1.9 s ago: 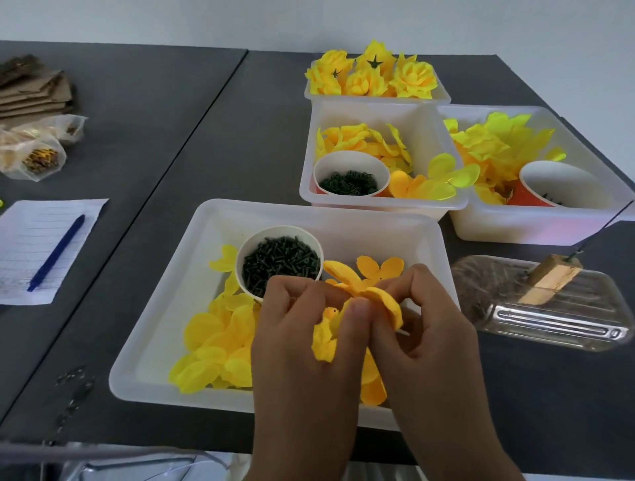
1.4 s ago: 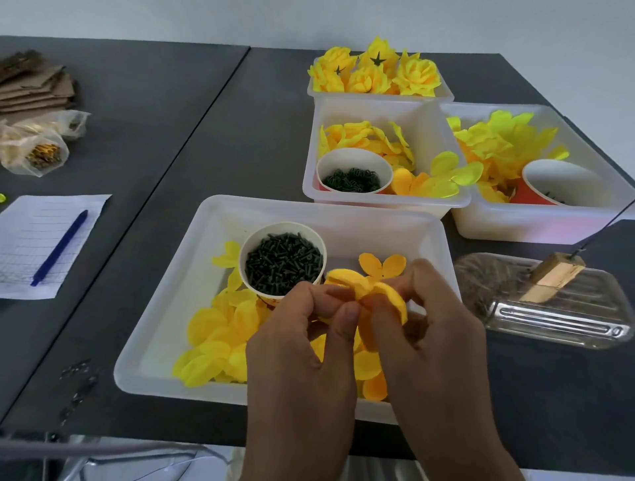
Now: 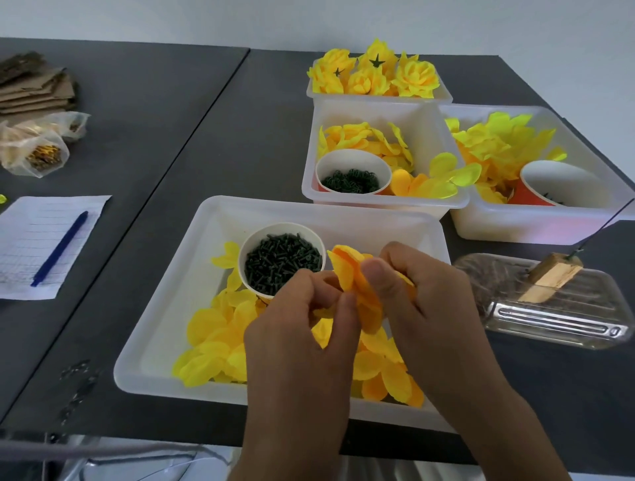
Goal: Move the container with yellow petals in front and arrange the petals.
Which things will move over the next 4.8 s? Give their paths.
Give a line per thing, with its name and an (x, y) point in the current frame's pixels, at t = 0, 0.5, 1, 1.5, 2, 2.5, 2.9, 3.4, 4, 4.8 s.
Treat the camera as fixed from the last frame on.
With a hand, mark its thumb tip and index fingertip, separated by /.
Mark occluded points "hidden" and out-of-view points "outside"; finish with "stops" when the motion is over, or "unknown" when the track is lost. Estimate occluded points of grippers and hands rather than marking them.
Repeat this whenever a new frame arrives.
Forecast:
orange four-lobed fabric petal: (365, 286) (379, 292) (373, 284) (360, 295) (376, 295) (387, 290) (407, 280) (372, 293) (427, 269) (384, 370)
yellow four-lobed fabric petal: (344, 270) (342, 280) (341, 283) (330, 290) (338, 291) (349, 290) (355, 289) (325, 305) (274, 297) (327, 312)
yellow four-lobed fabric petal: (344, 270) (342, 280) (343, 283) (333, 290) (341, 290) (351, 290) (357, 289) (327, 305) (279, 298) (336, 318)
left hand: (359, 281)/(349, 313) (361, 290)/(352, 320) (350, 279)/(361, 274) (364, 281)/(359, 274) (359, 285)/(359, 292) (358, 286)/(363, 287) (363, 286)/(371, 270) (359, 287)/(332, 289) (315, 280)/(307, 264) (349, 311)/(352, 308)
right hand: (364, 256)/(371, 293) (358, 267)/(373, 293) (369, 260)/(366, 270) (342, 286)/(350, 286) (360, 286)/(379, 308) (364, 279)/(373, 267) (391, 244)/(395, 276) (352, 261)/(371, 279) (412, 249)/(417, 255) (353, 351)/(344, 342)

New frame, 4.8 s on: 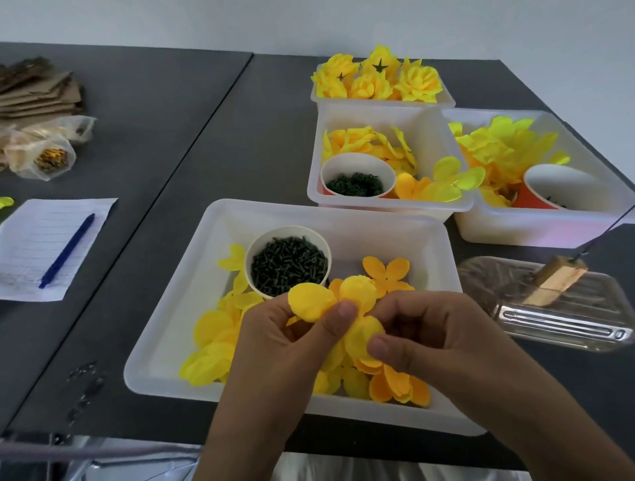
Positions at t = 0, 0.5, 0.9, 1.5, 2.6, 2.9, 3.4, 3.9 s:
orange four-lobed fabric petal: (395, 369) (395, 369) (395, 369) (395, 369) (396, 338) (401, 306) (395, 304) (267, 270)
yellow four-lobed fabric petal: (337, 313) (342, 319) (370, 326) (234, 278) (233, 325) stops
yellow four-lobed fabric petal: (345, 319) (350, 326) (372, 334) (458, 279) hidden hidden hidden hidden
lemon-yellow four-lobed fabric petal: (397, 363) (397, 363) (397, 363) (397, 363) (394, 344) (403, 309) (398, 308) (378, 293)
left hand: (358, 313)/(361, 310) (362, 306)/(351, 309) (365, 307)/(345, 282) (204, 257)/(219, 277) (332, 282)/(342, 282) (378, 297)/(382, 278) (401, 297)/(385, 256) (258, 268)/(271, 247)
right hand: (364, 353)/(354, 344) (366, 350)/(358, 354) (373, 332)/(365, 351) (468, 236)/(432, 261) (372, 324)/(388, 316) (398, 291)/(391, 287) (402, 296)/(397, 302) (394, 287)/(391, 297)

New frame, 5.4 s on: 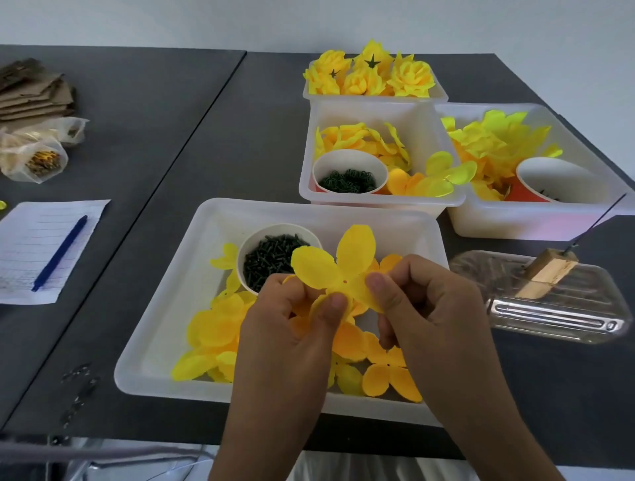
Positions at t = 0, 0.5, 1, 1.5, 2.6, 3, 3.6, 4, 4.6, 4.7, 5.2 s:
orange four-lobed fabric petal: (339, 335) (339, 335) (339, 335) (339, 335) (275, 291) (334, 300) (355, 306) (353, 306) (345, 300) (353, 312) (341, 305)
lemon-yellow four-lobed fabric petal: (343, 278) (353, 287) (356, 283) (355, 287) (358, 274) (350, 276) (340, 278) stops
left hand: (350, 290)/(342, 303) (352, 293)/(341, 325) (355, 286)/(349, 322) (348, 273)/(347, 325) (269, 276)/(291, 253) (334, 309)/(302, 242) (339, 310)/(334, 263) (345, 305)/(339, 273) (336, 294)/(326, 265) (359, 296)/(341, 270) (363, 280)/(339, 328)
right hand: (371, 272)/(373, 303) (380, 316)/(374, 323) (381, 303)/(387, 323) (383, 274)/(396, 330) (364, 277)/(369, 268) (343, 304)/(344, 309) (362, 313)/(364, 324) (364, 308)/(366, 327) (362, 315)/(366, 341) (352, 319)/(372, 354) (375, 316)/(358, 365)

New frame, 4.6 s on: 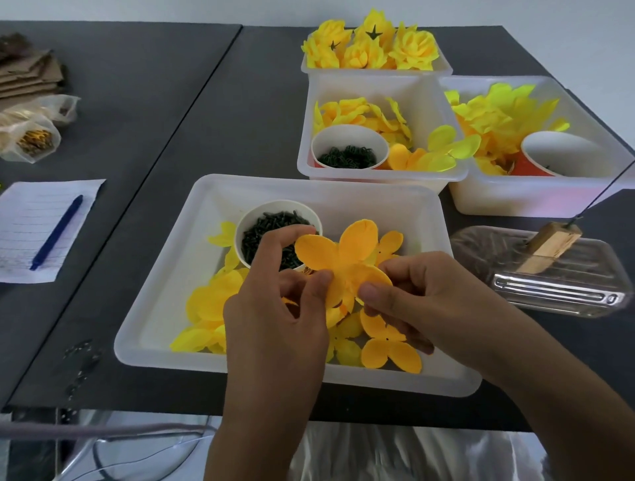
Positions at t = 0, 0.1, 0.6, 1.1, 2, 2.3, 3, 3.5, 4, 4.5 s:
orange four-lobed fabric petal: (343, 268) (351, 279) (338, 269) (324, 267) (378, 292) (386, 294) (371, 296) (384, 299) (389, 300) (389, 286)
left hand: (335, 265)/(324, 234) (357, 264)/(339, 239) (361, 248)/(337, 298) (367, 254)/(370, 315) (403, 260)/(382, 336) (401, 256)/(383, 336) (383, 254)/(362, 332) (401, 269)/(380, 325) (401, 267)/(386, 327) (388, 294)/(399, 327)
right hand: (360, 284)/(364, 313) (351, 289)/(370, 325) (373, 282)/(356, 332) (381, 263)/(374, 327) (416, 272)/(389, 345) (413, 266)/(394, 338) (390, 317)/(389, 347) (387, 311)/(392, 348) (390, 313)/(399, 340) (409, 280)/(400, 326)

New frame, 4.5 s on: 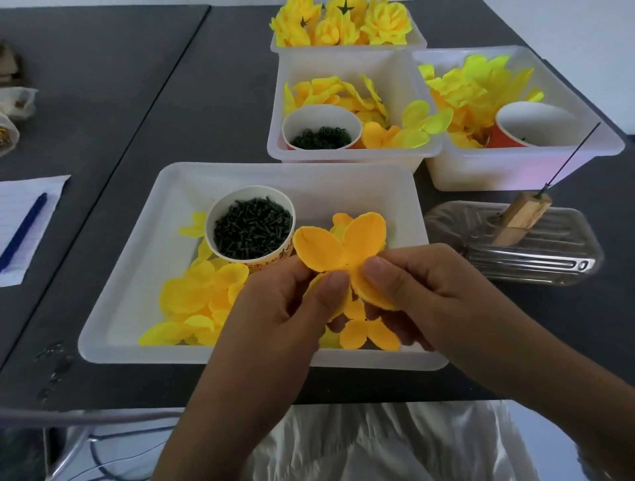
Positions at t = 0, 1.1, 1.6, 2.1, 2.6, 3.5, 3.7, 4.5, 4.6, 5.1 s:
orange four-lobed fabric petal: (347, 263) (320, 229) (333, 232) (313, 231) (312, 235) (347, 239) (344, 244) (337, 235) (328, 239) (331, 237)
left hand: (348, 272)/(361, 304) (323, 213)/(309, 278) (333, 208)/(319, 271) (306, 220)/(315, 283) (301, 219)/(309, 281) (346, 216)/(335, 281) (354, 221)/(344, 272) (334, 224)/(334, 267) (336, 223)/(331, 279) (331, 225)/(301, 216)
right hand: (368, 256)/(368, 305) (345, 237)/(348, 306) (364, 250)/(368, 313) (357, 233)/(341, 291) (329, 230)/(346, 300) (344, 271)/(348, 293) (348, 274)/(361, 295) (334, 245)/(354, 300) (339, 247)/(358, 303) (338, 245)/(323, 257)

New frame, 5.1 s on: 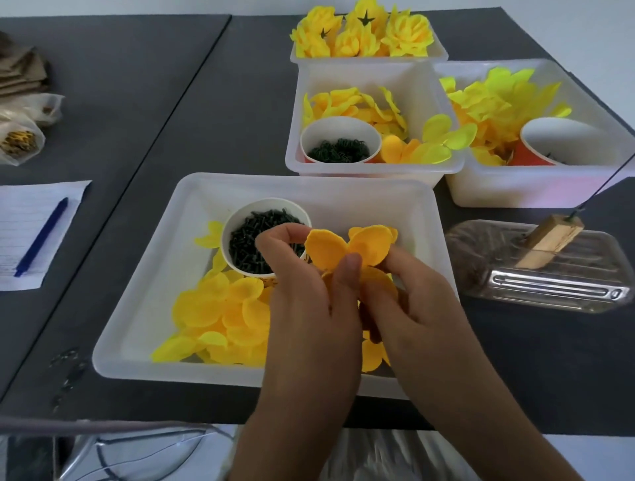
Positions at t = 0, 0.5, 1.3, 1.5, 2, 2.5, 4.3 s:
orange four-lobed fabric petal: (352, 260) (359, 285) (369, 279) (385, 274) (397, 305) (365, 285) (371, 284)
left hand: (353, 248)/(322, 238) (387, 251)/(381, 261) (356, 246)/(355, 250) (386, 258)/(367, 244) (438, 282)/(387, 256) (340, 245)/(327, 250) (388, 271)/(384, 273)
right hand: (358, 267)/(343, 278) (382, 267)/(358, 250) (354, 299)/(348, 279) (383, 290)/(364, 288) (405, 313)/(382, 318) (364, 315)/(375, 287) (371, 297)/(344, 295)

